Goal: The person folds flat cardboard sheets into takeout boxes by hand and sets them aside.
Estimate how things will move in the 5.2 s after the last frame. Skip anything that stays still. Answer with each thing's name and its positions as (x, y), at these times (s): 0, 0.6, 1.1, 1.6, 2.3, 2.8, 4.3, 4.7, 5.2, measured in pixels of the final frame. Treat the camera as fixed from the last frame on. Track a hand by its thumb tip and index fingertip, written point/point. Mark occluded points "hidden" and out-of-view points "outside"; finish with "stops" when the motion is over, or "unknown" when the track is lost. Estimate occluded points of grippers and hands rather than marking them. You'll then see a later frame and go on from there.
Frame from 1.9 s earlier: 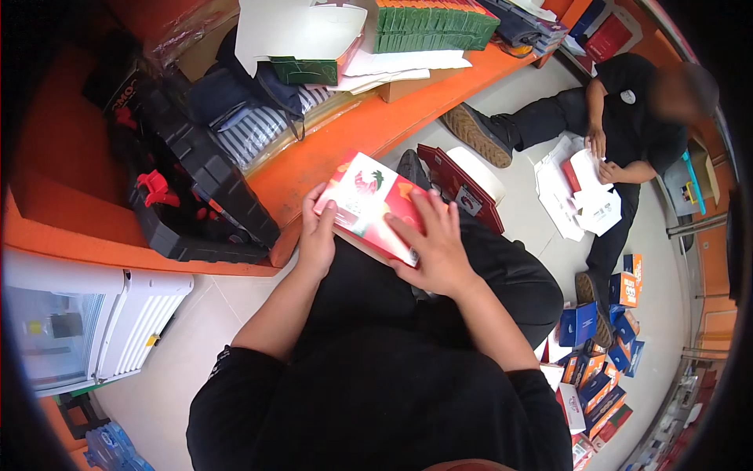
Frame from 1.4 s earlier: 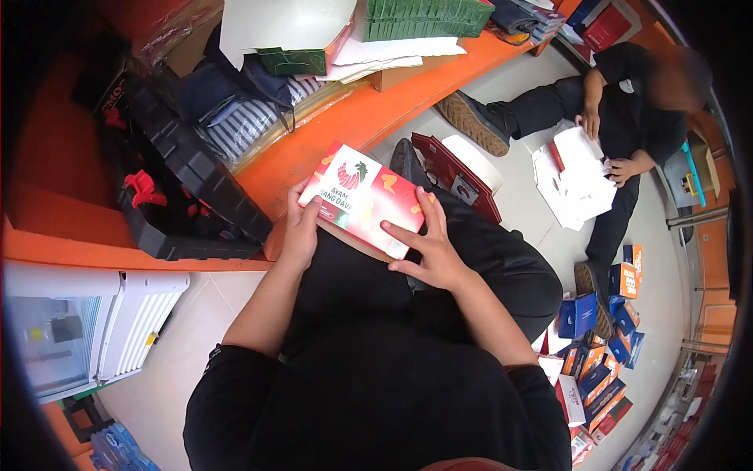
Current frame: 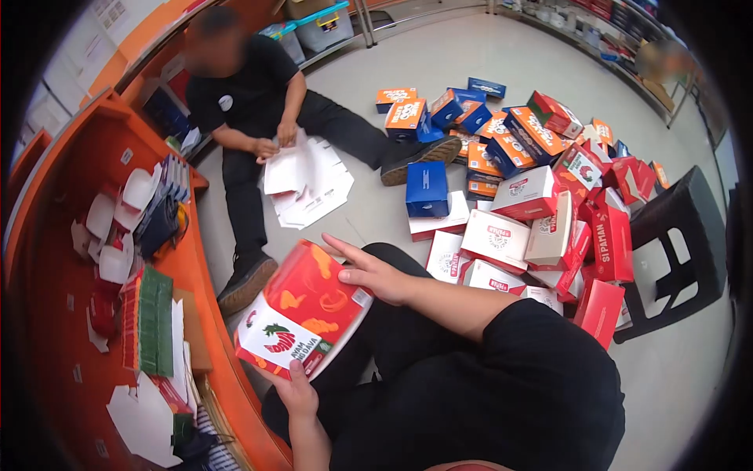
red Ayam Bang Dava takeout box: (304, 312) (574, 136) (569, 174) stops
red Ayam Bang Dava takeout box: (279, 314) (279, 314) (277, 317) (272, 317) (254, 268) (238, 353) (285, 372) (296, 400) (302, 421)
left hand: (289, 361)/(249, 351) (284, 346)/(286, 337) (278, 344)/(275, 339) (281, 327)/(267, 316) (269, 337)/(222, 342) (219, 407)/(223, 391) (213, 415)/(216, 406) (226, 439)/(216, 435) (248, 463)/(235, 453)
right hand: (339, 269)/(323, 242) (576, 158)/(560, 151) (279, 314)/(272, 301) (271, 312)/(274, 311) (249, 259)/(241, 255) (224, 260)/(215, 256) (233, 370)/(233, 368) (252, 386)/(247, 384) (244, 397)/(239, 402)

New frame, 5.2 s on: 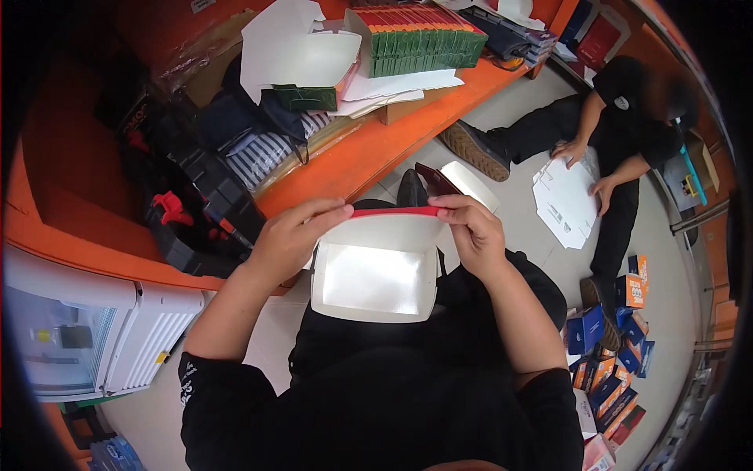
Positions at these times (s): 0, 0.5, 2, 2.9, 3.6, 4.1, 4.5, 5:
red Ayam Bang Dava takeout box: (376, 261) (371, 274) (379, 268) (367, 263) (361, 272) (373, 275) (375, 275) (385, 273)
left hand: (330, 227)/(348, 208) (336, 240)/(346, 223) (326, 290)/(329, 263) (335, 287)/(323, 241) (312, 270)/(309, 242) (332, 293)/(318, 256) (338, 296)/(318, 256) (342, 306)/(323, 258)
right hand: (446, 217)/(443, 214) (427, 233)/(424, 227) (431, 294)/(427, 269) (409, 302)/(422, 239) (409, 286)/(418, 236) (419, 297)/(426, 252) (423, 291)/(427, 251) (419, 281)/(431, 254)

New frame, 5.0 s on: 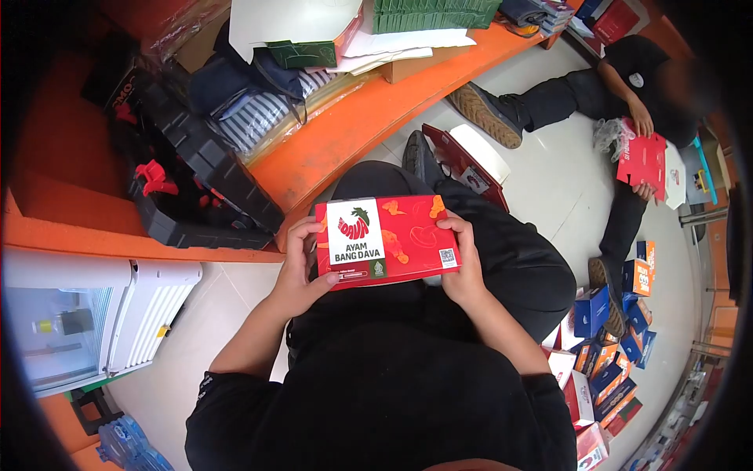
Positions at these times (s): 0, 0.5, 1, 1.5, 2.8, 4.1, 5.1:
red Ayam Bang Dava takeout box: (387, 240) (377, 232) (372, 215) (390, 185) (459, 179) (570, 213) (617, 341)
left hand: (339, 277)/(319, 223) (328, 260)/(308, 209) (321, 235)/(305, 199) (356, 213)/(326, 165) (390, 174)/(386, 147) (380, 147)/(413, 163) (383, 160)/(402, 157)
right hand: (425, 250)/(438, 221) (420, 259)/(424, 202) (423, 224)/(431, 188) (426, 227)/(449, 189) (486, 231)/(529, 194) (585, 273)/(582, 251) (566, 215)/(561, 200)

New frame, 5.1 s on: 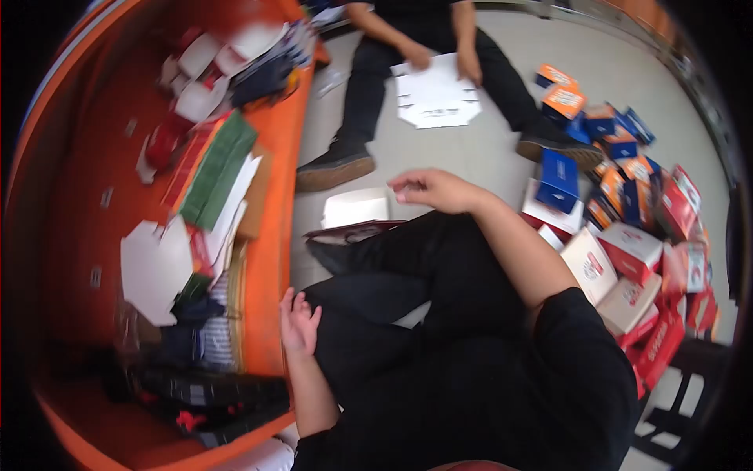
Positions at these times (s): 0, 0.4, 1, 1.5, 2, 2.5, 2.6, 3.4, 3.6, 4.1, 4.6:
red Ayam Bang Dava takeout box: (356, 217) (350, 215) (352, 208) (350, 196) (324, 161) (345, 167) (338, 164) (373, 203) (375, 222) (351, 201) (360, 205)
left hand: (279, 306)/(289, 290) (287, 295)/(294, 283) (335, 220)/(309, 221) (335, 219)/(328, 214) (323, 217)/(310, 207) (357, 214)/(307, 200) (337, 213)/(297, 203) (314, 211)/(336, 211) (313, 209)/(321, 215) (307, 211)/(314, 220) (312, 212)/(319, 207)
right hand: (399, 197)/(392, 188) (361, 231)/(366, 227) (350, 211)/(356, 213) (338, 228)/(345, 228) (379, 134)/(366, 142) (351, 177)/(350, 165) (349, 187)/(344, 172) (392, 137)/(377, 140) (390, 144)/(362, 158) (410, 120)/(354, 135) (364, 153)/(359, 156)

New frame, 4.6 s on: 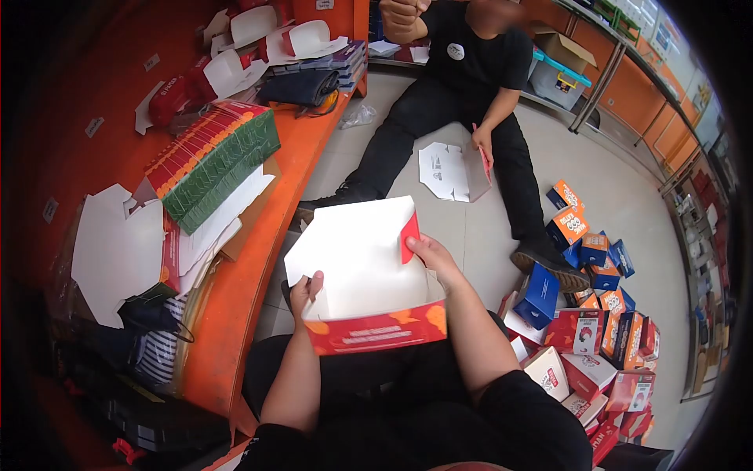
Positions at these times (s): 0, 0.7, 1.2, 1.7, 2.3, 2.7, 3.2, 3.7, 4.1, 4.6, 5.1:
red Ayam Bang Dava takeout box: (367, 278) (365, 294) (360, 306) (287, 386) (272, 447) (280, 453) (287, 463) (279, 424) (300, 412) (279, 410) (281, 414)
left hand: (319, 271)/(326, 266) (321, 273)/(322, 262) (309, 272)/(313, 263) (226, 360)/(214, 340) (225, 433)/(221, 432) (232, 444)/(227, 438) (252, 448)/(245, 445) (221, 428)/(202, 410) (266, 444)/(258, 426) (253, 432)/(226, 414) (264, 432)/(230, 423)
right hand: (408, 239)/(394, 235) (386, 250)/(380, 258) (376, 265)/(370, 262) (317, 316)/(310, 314) (287, 388)/(285, 388) (286, 399)/(288, 390) (288, 431)/(279, 424) (312, 373)/(305, 361) (348, 391)/(319, 381) (333, 387)/(301, 373) (315, 391)/(299, 377)

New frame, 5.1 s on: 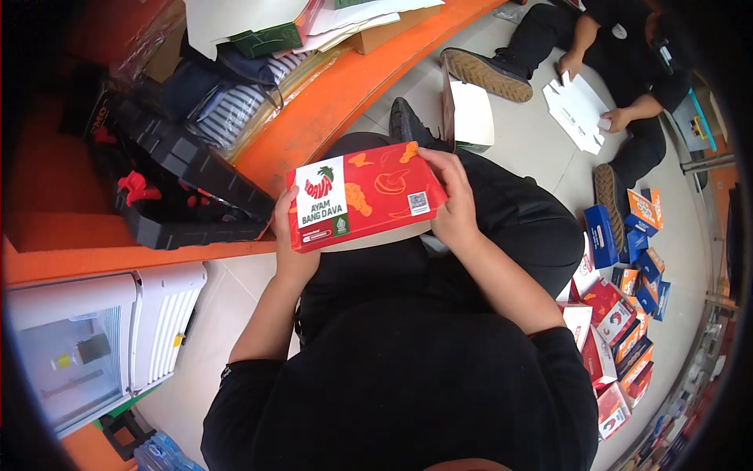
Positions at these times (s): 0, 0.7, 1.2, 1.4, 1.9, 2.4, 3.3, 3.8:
red Ayam Bang Dava takeout box: (364, 195) (354, 208) (355, 213) (348, 203) (352, 195) (354, 199) (352, 181) (492, 124)
left hand: (319, 219)/(291, 189) (314, 229)/(292, 183) (311, 230)/(294, 180) (306, 220)/(289, 175) (311, 204)/(290, 160) (298, 233)/(293, 186) (308, 229)/(280, 193) (471, 160)/(461, 78)
right hand: (422, 181)/(419, 154) (405, 211)/(401, 162) (405, 224)/(407, 171) (396, 219)/(398, 169) (401, 201)/(409, 163) (418, 233)/(416, 162) (407, 196)/(412, 161) (459, 170)/(533, 89)

